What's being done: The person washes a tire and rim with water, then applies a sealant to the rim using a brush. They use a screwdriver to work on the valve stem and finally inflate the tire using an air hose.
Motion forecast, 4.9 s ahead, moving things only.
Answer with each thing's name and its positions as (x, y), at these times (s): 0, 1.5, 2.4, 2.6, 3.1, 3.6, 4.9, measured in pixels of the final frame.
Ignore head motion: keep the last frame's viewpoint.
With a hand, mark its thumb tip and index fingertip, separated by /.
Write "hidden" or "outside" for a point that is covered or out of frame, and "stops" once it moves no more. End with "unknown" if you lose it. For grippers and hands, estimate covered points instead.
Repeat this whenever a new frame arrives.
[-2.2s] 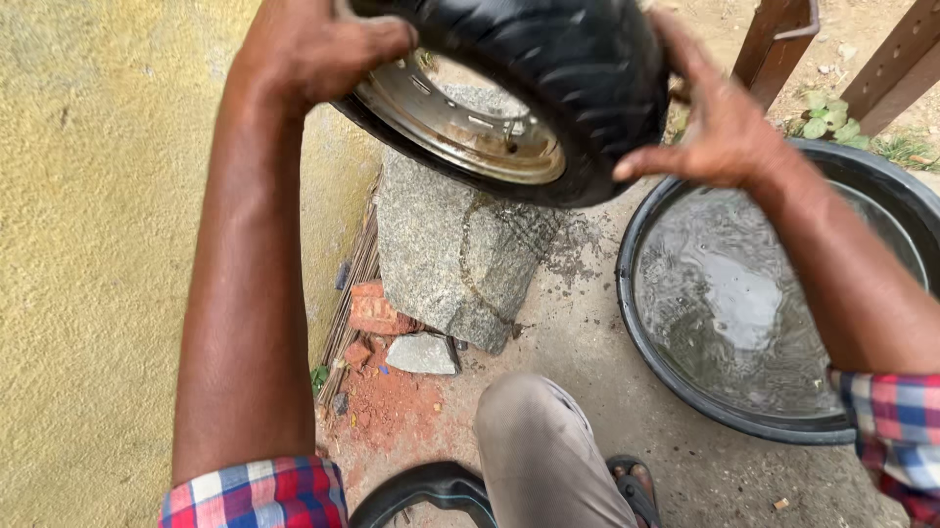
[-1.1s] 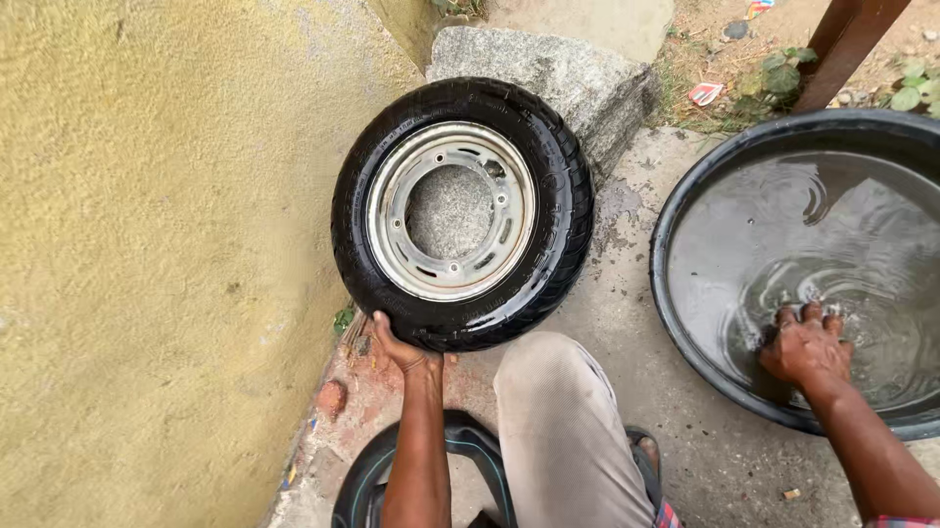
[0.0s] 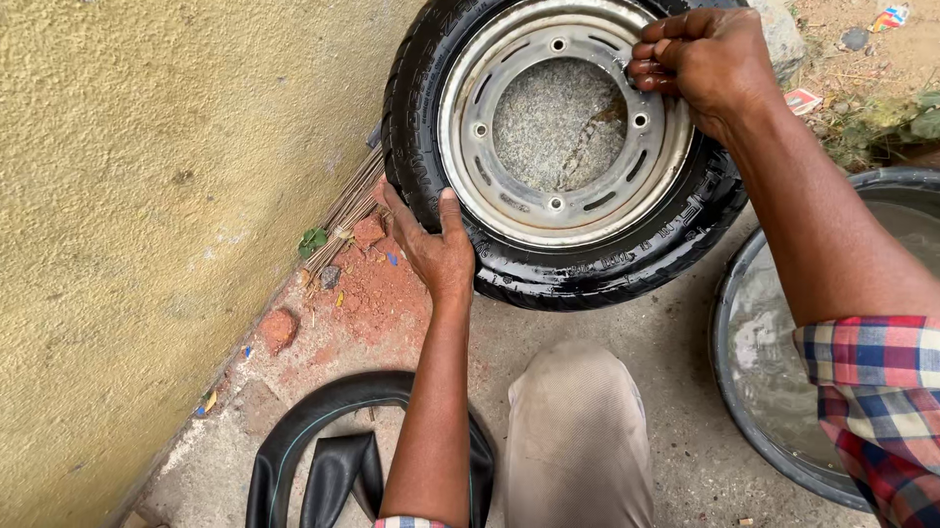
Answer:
black tire on silver rim: (570, 129) (558, 142) (556, 142) (562, 143) (526, 137) (545, 90) (618, 491)
left hand: (452, 191)/(381, 187) (445, 196)/(379, 192) (441, 193)/(376, 188) (446, 192)/(378, 185) (415, 191)/(352, 187) (631, 80)/(562, 93) (560, 448)/(549, 425)
right hand: (658, 39)/(647, 35) (649, 65)/(611, 56) (655, 71)/(612, 30) (661, 84)/(614, 28) outside/(929, 71) outside outside

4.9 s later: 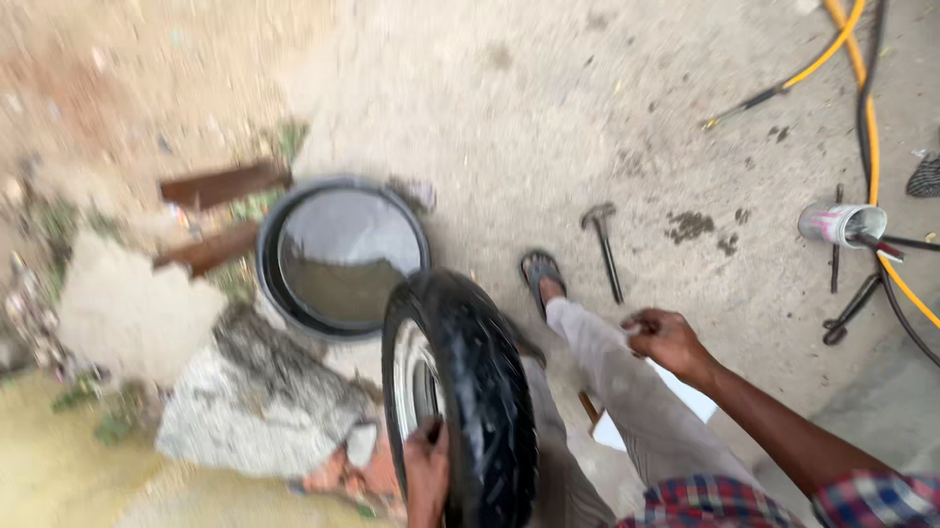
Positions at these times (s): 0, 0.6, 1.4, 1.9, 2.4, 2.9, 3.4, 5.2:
black tire on silver rim: (458, 411) (698, 286) (870, 93) (874, 104) (874, 104) (833, 108) (809, 129) (837, 101)
left hand: (450, 431)/(446, 428) (702, 328)/(674, 308) (834, 155)/(818, 141) (835, 222)/(811, 207) (829, 212)/(791, 208) (752, 61)/(704, 72) (748, 81)/(699, 99) (783, 69)/(726, 64)
right hand: (634, 342)/(630, 329) (836, 428)/(854, 415) outside outside outside (852, 142)/(895, 136) (851, 112)/(888, 113) (899, 199)/(904, 193)

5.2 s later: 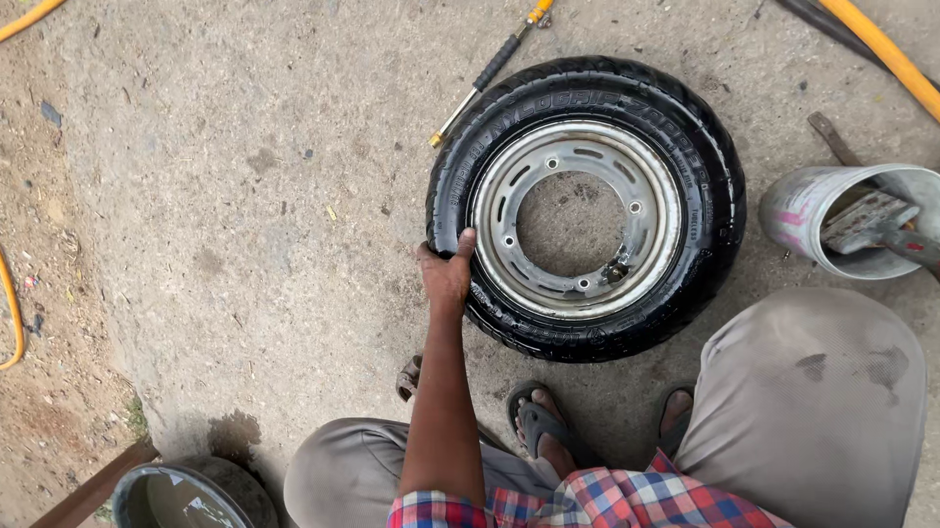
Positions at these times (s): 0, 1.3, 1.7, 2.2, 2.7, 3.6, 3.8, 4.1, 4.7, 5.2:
black tire on silver rim: (585, 210) (575, 224) (547, 239) (536, 206) (542, 203) (555, 203) stops
left hand: (474, 228)/(430, 240) (471, 255)/(423, 266) (469, 248)/(418, 247) (575, 273)/(570, 255) (579, 272)/(578, 257) (586, 265)/(583, 251) stops
right hand: (890, 203)/(896, 187) outside (891, 273)/(900, 261) (590, 267)/(591, 255) (583, 266)/(589, 255) (583, 259)/(606, 259) (612, 262)/(612, 257) (579, 265)/(602, 258) (576, 263)/(586, 250) (582, 260)/(579, 242)

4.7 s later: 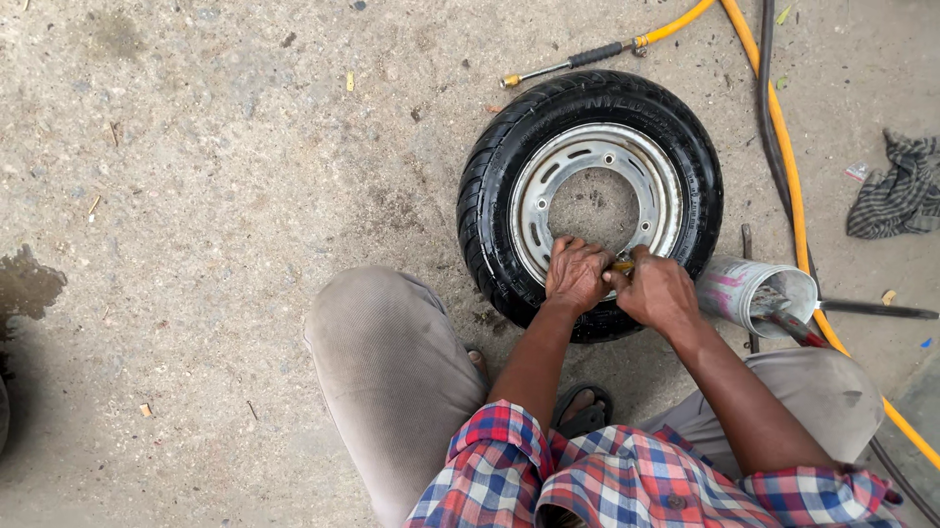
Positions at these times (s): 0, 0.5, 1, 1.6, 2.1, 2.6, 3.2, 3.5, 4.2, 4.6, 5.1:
black tire on silver rim: (590, 205) (589, 208) (594, 203) (593, 200) (591, 201) (591, 198) (592, 191) (595, 188) (595, 203) (604, 199) (604, 190)
small yellow-handled valve screwdriver: (623, 265) (616, 268) (620, 271) (625, 267) (624, 266) (627, 266) (674, 223) (668, 236) stops
wide paintbrush with red and grey handle: (783, 317) (783, 317) (783, 317) (783, 317) (783, 317) (783, 317) (783, 317) (791, 309) (811, 290) (829, 336) (702, 303)
left hand: (612, 277)/(611, 264) (611, 277)/(607, 263) (617, 274)/(612, 261) (619, 273)/(612, 258) (616, 273)/(610, 263) (606, 274)/(611, 264) (607, 267)/(609, 255) (608, 262)/(609, 252) (603, 267)/(607, 240) (600, 268)/(605, 245) (597, 263)/(610, 240)
right hand: (619, 273)/(627, 266) (623, 273)/(625, 257) (631, 273)/(620, 256) (630, 264)/(629, 258) (628, 265)/(632, 259) (636, 266)/(638, 256) (686, 238)/(688, 234) (769, 256)/(799, 243) (835, 302)/(854, 305) (890, 414)/(904, 410) (766, 351)/(780, 346)

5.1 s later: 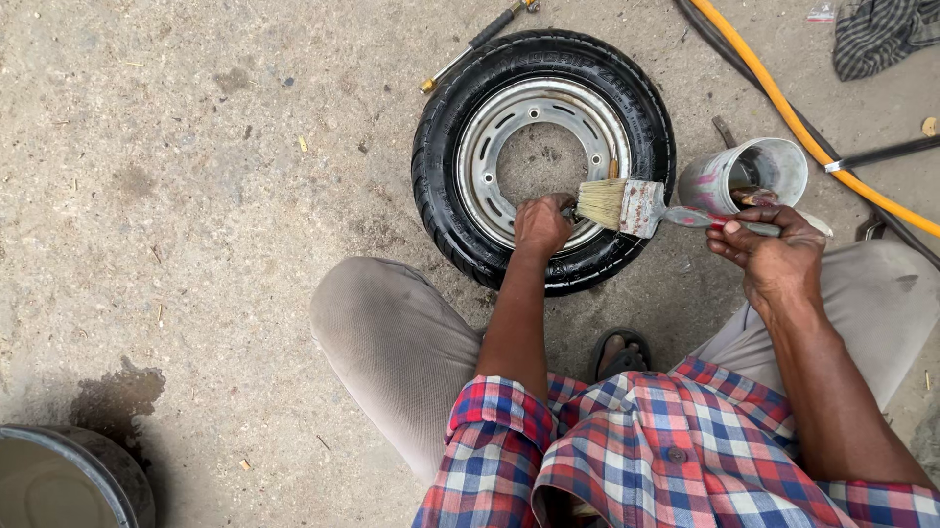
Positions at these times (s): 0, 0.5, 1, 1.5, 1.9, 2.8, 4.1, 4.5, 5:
small yellow-handled valve screwdriver: (613, 169) (613, 169) (613, 169) (613, 169) (613, 169) (613, 169) (605, 208) stops
wide paintbrush with red and grey handle: (664, 213) (658, 215) (655, 212) (654, 220) (657, 216) (814, 163) (763, 161) stops
left hand: (568, 224)/(571, 201) (570, 223)/(573, 201) (566, 227)/(571, 200) (563, 223)/(569, 198) (561, 223)/(564, 193) (585, 219)/(584, 197) (590, 223)/(585, 214) stops
right hand: (732, 224)/(744, 214) (724, 226)/(736, 215) (713, 225)/(725, 214) (708, 231)/(718, 222) (708, 232)/(719, 222) (873, 157)/(903, 146) (623, 207)/(612, 203) (617, 211)/(606, 205) (616, 218)/(603, 208)

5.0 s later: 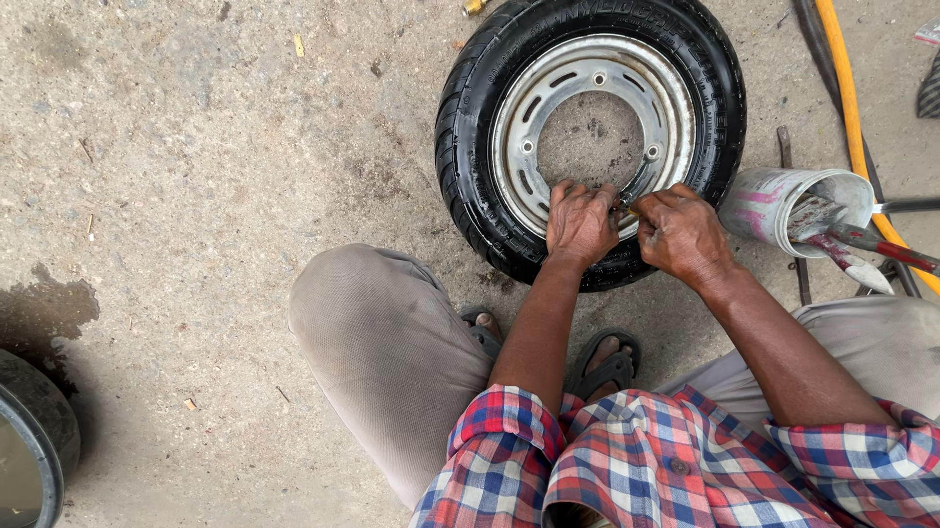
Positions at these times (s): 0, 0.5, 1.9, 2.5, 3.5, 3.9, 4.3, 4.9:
left hand: (614, 216)/(611, 204) (618, 213)/(616, 201) (618, 208)/(617, 202) (616, 211)/(617, 202) (615, 212)/(618, 196) (606, 218)/(606, 183) (608, 209)/(604, 174) (606, 214)/(611, 182)
right hand: (645, 222)/(636, 207) (643, 220)/(630, 204) (624, 207)/(648, 209) (632, 206)/(641, 193) (652, 209)/(650, 202) (638, 211)/(637, 200) (638, 205)/(641, 199) (677, 175)/(684, 179)

